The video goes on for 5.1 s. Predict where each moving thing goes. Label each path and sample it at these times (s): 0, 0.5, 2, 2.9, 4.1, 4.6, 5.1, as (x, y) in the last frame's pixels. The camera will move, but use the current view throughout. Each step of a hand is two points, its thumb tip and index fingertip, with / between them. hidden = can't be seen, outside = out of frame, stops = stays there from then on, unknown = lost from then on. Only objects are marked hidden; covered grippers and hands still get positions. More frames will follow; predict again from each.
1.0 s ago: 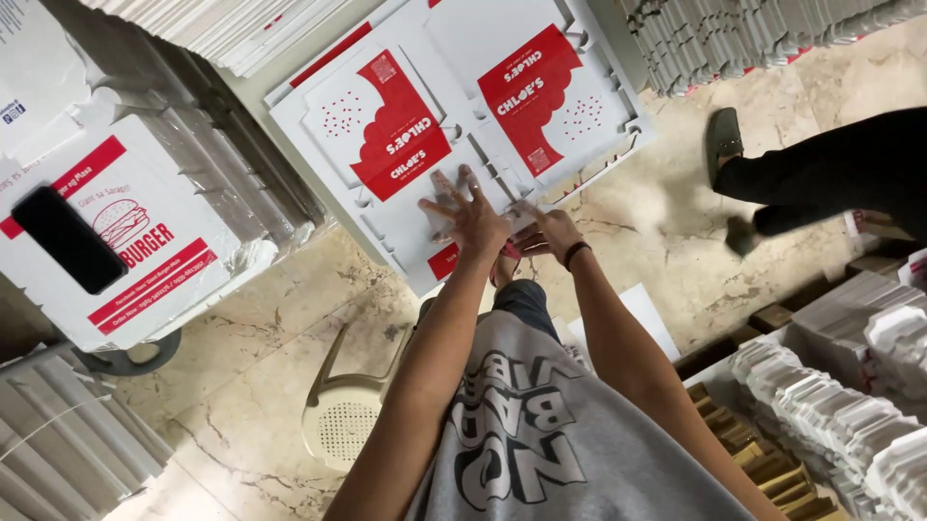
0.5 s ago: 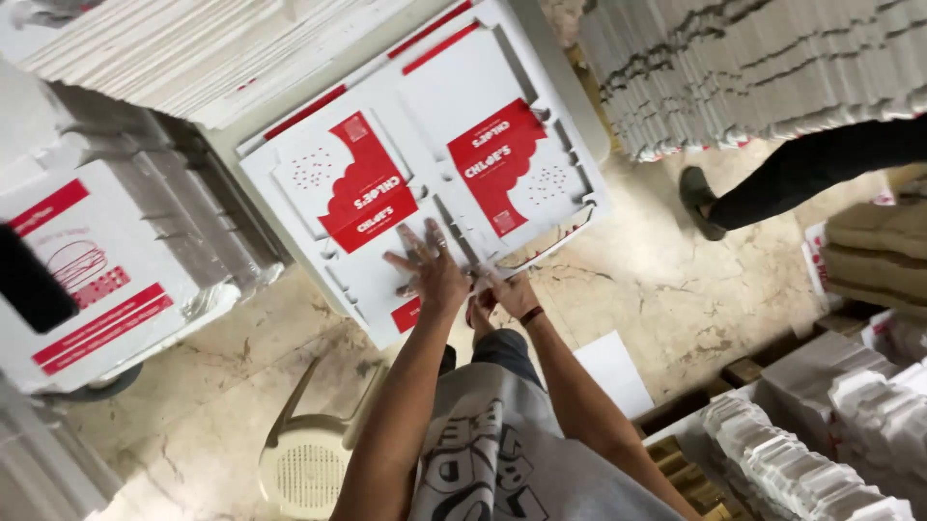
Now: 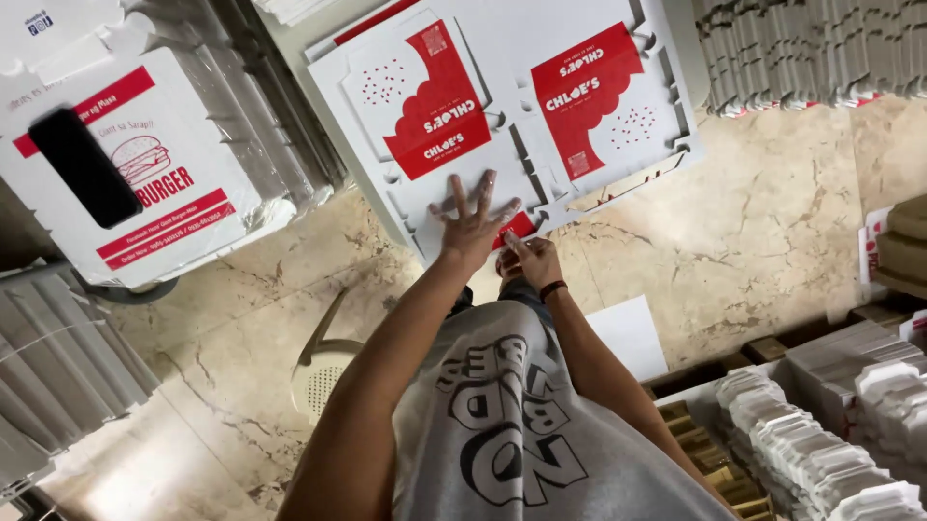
stack of red and white Chloe's die-cut box sheets: (500, 113) (493, 108) (513, 115) (519, 114) (503, 121) (513, 103) (524, 109)
left hand: (480, 239)/(515, 200) (484, 231)/(507, 211) (457, 237)/(487, 225) (461, 243)/(502, 219) (408, 182)/(361, 148) (416, 189)/(383, 152) (404, 196)/(401, 169)
right hand: (500, 234)/(511, 261) (503, 256)/(494, 259) (435, 270)/(442, 300) (462, 251)/(450, 270) (708, 131)/(735, 131) (667, 73)/(688, 45) (676, 32)/(652, 15)

